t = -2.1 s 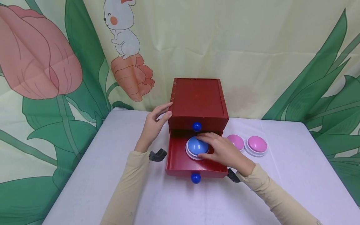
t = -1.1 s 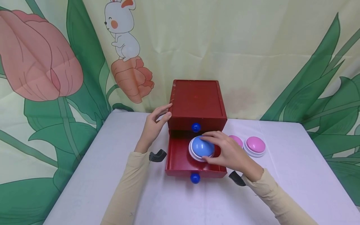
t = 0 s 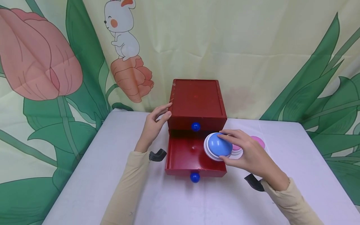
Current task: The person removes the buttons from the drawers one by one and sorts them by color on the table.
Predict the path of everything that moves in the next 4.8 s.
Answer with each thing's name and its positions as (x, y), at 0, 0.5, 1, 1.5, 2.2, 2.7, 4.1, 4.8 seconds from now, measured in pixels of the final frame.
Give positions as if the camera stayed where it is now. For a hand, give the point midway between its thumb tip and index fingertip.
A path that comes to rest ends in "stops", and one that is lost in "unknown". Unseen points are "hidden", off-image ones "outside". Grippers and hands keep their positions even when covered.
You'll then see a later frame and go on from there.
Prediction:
blue button with white base: (218, 146) (229, 147) (235, 148) (238, 150) (238, 155) (237, 159) (237, 164) (238, 164)
right hand: (222, 148) (233, 150) (239, 151) (242, 151) (241, 156) (240, 160) (239, 162) (237, 156)

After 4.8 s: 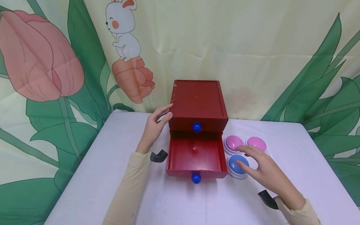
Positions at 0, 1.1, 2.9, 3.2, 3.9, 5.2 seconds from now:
red drawer with blue knob: (196, 159) (196, 159) (196, 159) (196, 159) (197, 154) (196, 146)
right hand: (238, 157) (220, 175) (196, 184) (196, 184) (196, 176) (196, 162)

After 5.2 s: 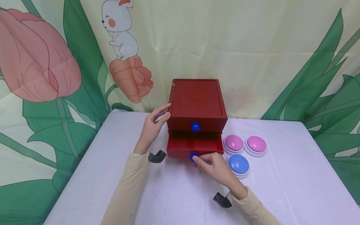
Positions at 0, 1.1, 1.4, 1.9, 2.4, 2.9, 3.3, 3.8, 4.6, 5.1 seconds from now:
red drawer with blue knob: (195, 146) (194, 137) stops
red drawer with blue knob: hidden (190, 145) (190, 145) (190, 145) (190, 145) (190, 145) (191, 146) (192, 146) (193, 150) (193, 154)
right hand: (195, 163) (194, 145) (194, 144) (194, 142) (199, 146) (197, 148) (196, 150) (194, 151) (194, 160) (193, 166)

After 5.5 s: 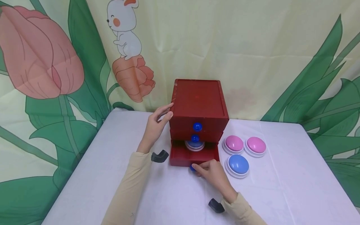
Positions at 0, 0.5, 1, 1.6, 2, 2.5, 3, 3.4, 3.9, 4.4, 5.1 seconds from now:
red drawer with blue knob: (195, 156) (195, 159) (195, 162) (195, 164) stops
right hand: (195, 169) (195, 177) (195, 181) (195, 186) (194, 187) (198, 185) (200, 177) (201, 164) (202, 157) (200, 155) (199, 155)

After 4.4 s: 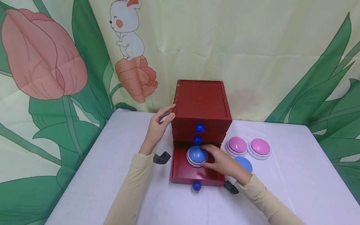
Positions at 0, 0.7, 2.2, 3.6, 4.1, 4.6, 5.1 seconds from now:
blue button with white base: (197, 156) (198, 155) (205, 157) (235, 155) (247, 156) (258, 160) (265, 164)
right hand: (202, 157) (201, 156) (206, 158) (241, 157) (252, 158) (262, 161) (270, 165)

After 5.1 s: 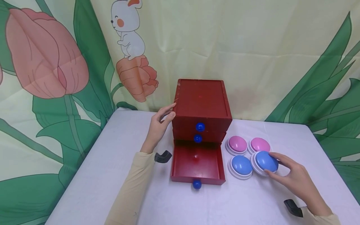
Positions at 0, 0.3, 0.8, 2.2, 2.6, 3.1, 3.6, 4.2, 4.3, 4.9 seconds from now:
right hand: (270, 164) (272, 167) (271, 169) (265, 162) (255, 163) (240, 169) (222, 176) (216, 179) (215, 180) (207, 188)

